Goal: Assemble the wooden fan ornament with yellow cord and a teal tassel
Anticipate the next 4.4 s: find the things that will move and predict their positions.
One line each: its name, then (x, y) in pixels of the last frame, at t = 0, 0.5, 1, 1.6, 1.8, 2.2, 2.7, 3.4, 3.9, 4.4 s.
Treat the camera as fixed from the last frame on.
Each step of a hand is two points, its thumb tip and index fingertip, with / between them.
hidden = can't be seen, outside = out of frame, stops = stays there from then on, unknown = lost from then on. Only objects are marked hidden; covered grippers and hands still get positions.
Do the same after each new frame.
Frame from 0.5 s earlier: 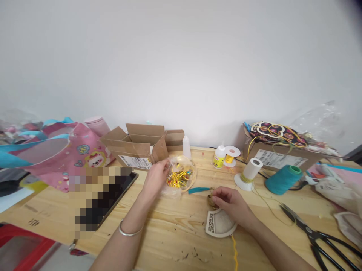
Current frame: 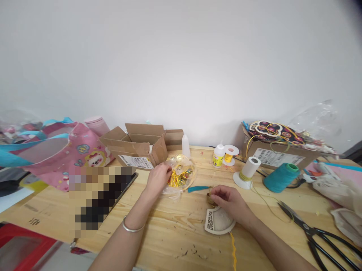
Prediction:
small bead: hidden hidden hidden hidden (171, 165) (200, 165) (214, 182) stops
right hand: (210, 196)/(211, 197) (211, 196)/(211, 197) (211, 197)/(211, 197) (215, 192)/(214, 193) (215, 190)/(215, 192) (219, 187)/(218, 188) (218, 185)/(218, 189) stops

